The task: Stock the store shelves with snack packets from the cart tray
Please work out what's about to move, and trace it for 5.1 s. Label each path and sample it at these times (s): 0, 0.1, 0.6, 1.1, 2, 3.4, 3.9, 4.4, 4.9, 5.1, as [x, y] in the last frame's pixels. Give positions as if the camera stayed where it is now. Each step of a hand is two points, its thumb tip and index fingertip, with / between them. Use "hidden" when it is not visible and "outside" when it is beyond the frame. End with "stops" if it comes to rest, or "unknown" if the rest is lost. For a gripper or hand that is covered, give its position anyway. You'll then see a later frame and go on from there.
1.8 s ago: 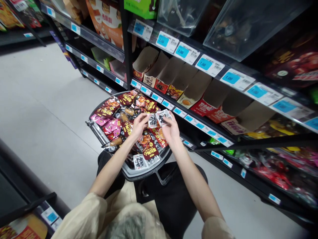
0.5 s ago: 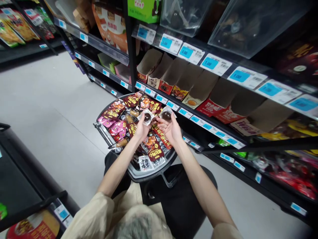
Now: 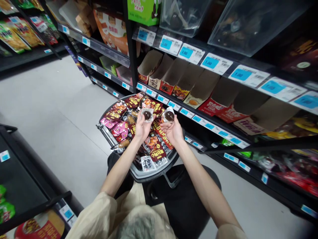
small white braised egg packet: [147, 116] [147, 116] [147, 115] [154, 118] [205, 100] hidden hidden hidden hidden hidden
small white braised egg packet: [169, 116] [169, 116] [167, 116] [164, 116] [213, 100] hidden hidden hidden hidden hidden
left hand: [144, 113]/[146, 108] [145, 113]/[146, 109] [145, 114]/[146, 108] [157, 123]/[149, 115] [153, 119]/[157, 120] [159, 125]/[161, 126] [158, 129]/[161, 128] [158, 131]/[160, 130] [160, 137]/[162, 135] [136, 143]/[136, 137]
right hand: [176, 113]/[164, 119] [176, 113]/[164, 120] [174, 113]/[162, 117] [161, 119]/[163, 113] [203, 97]/[215, 89] outside [157, 108]/[154, 109] [158, 142]/[156, 138] [161, 139]/[159, 136] [159, 140]/[158, 133]

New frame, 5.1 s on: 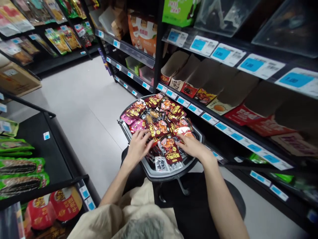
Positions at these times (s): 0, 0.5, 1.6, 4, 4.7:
pink snack packet: [138, 125] [138, 125] [139, 126] hidden [165, 123]
pink snack packet: [128, 119] [128, 119] [128, 119] [183, 116] [165, 123]
clear and black packet with brown snack: [143, 145] [151, 155] [155, 154] stops
left hand: [153, 142]/[154, 136] [143, 156]/[151, 154] [135, 128]/[137, 123] unknown
right hand: [177, 142]/[175, 136] [177, 142]/[176, 136] [176, 142]/[175, 135] [186, 122]/[187, 122] [179, 121]/[172, 127]

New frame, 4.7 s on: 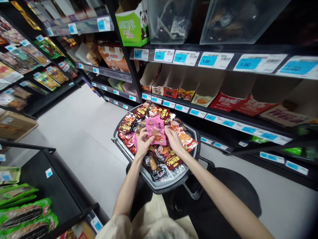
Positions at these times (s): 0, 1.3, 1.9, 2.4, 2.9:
pink snack packet: [154, 131] [134, 137] [134, 136] [149, 134] [153, 133]
pink snack packet: [158, 129] hidden [194, 128] [181, 119] [156, 135]
left hand: [154, 136]/[152, 136] [136, 130]/[139, 130] [138, 130]/[138, 127] [149, 133]/[147, 132] [155, 138]/[152, 130]

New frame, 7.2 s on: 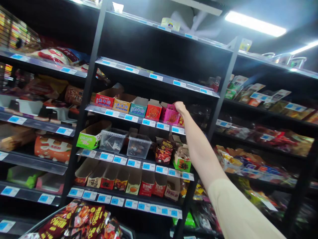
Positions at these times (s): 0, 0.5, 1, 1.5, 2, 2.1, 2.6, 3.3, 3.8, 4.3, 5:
red-orange snack packet: hidden outside outside outside [122, 217] [120, 221] outside outside stops
maroon snack pouch with yellow lettering: hidden [97, 223] [97, 223] [97, 223] [97, 223] [97, 223] [97, 223] [95, 225] outside [91, 238] [95, 222]
maroon snack pouch with yellow lettering: hidden hidden hidden hidden hidden hidden hidden hidden hidden [100, 232] [122, 208]

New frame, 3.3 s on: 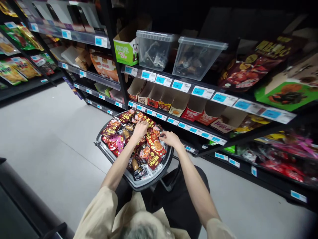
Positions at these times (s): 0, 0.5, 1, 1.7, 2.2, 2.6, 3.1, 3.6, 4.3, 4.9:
maroon snack pouch with yellow lettering: [147, 124] [138, 136] [144, 130] [146, 123] [131, 125] [129, 126] [144, 125] [150, 129] [162, 128] [165, 126]
maroon snack pouch with yellow lettering: hidden hidden [149, 128] [164, 121] [173, 128] [174, 127] [162, 123] [156, 128] [165, 125] [166, 124]
maroon snack pouch with yellow lettering: [151, 157] [151, 157] [151, 157] [151, 157] [151, 157] [151, 157] [151, 157] [151, 157] [153, 157] [143, 133]
left hand: [146, 127]/[151, 126] [131, 121]/[133, 124] [143, 128]/[147, 128] [144, 127]/[143, 123] [137, 127]/[136, 130] [138, 126]/[137, 132] [142, 126]/[142, 127] [149, 132]/[148, 128] [152, 162]/[156, 151] [144, 127]/[143, 127]
right hand: [159, 138]/[160, 137] [156, 125]/[151, 126] [148, 133]/[148, 131] [169, 121]/[169, 123] [169, 123]/[169, 124] [171, 123]/[171, 122] [163, 122]/[165, 123] [157, 125]/[159, 126] [163, 122]/[165, 122] [166, 121]/[164, 123]

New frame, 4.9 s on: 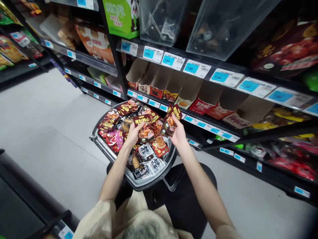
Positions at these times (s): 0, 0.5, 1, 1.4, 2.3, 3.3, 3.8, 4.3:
maroon snack pouch with yellow lettering: [170, 121] [167, 122] [164, 124] [158, 124] [153, 123] [154, 125] [157, 124] [150, 128]
maroon snack pouch with yellow lettering: [172, 119] [170, 120] [174, 117] [161, 124] [155, 123] [155, 125] [158, 123] [151, 128]
maroon snack pouch with yellow lettering: [144, 127] [144, 127] [146, 125] [146, 126] [144, 121] [151, 121] [151, 119] [149, 127]
left hand: [145, 122]/[144, 121] [142, 121]/[142, 119] [142, 120]/[144, 118] [150, 128]/[148, 120] [150, 128]/[147, 123] [141, 122]/[140, 116] [142, 122]/[144, 114] [143, 121]/[146, 115]
right hand: [171, 114]/[170, 117] [168, 116]/[168, 116] [172, 118]/[170, 116] [154, 126]/[158, 122] [155, 123]/[159, 120] [151, 130]/[157, 117] unknown

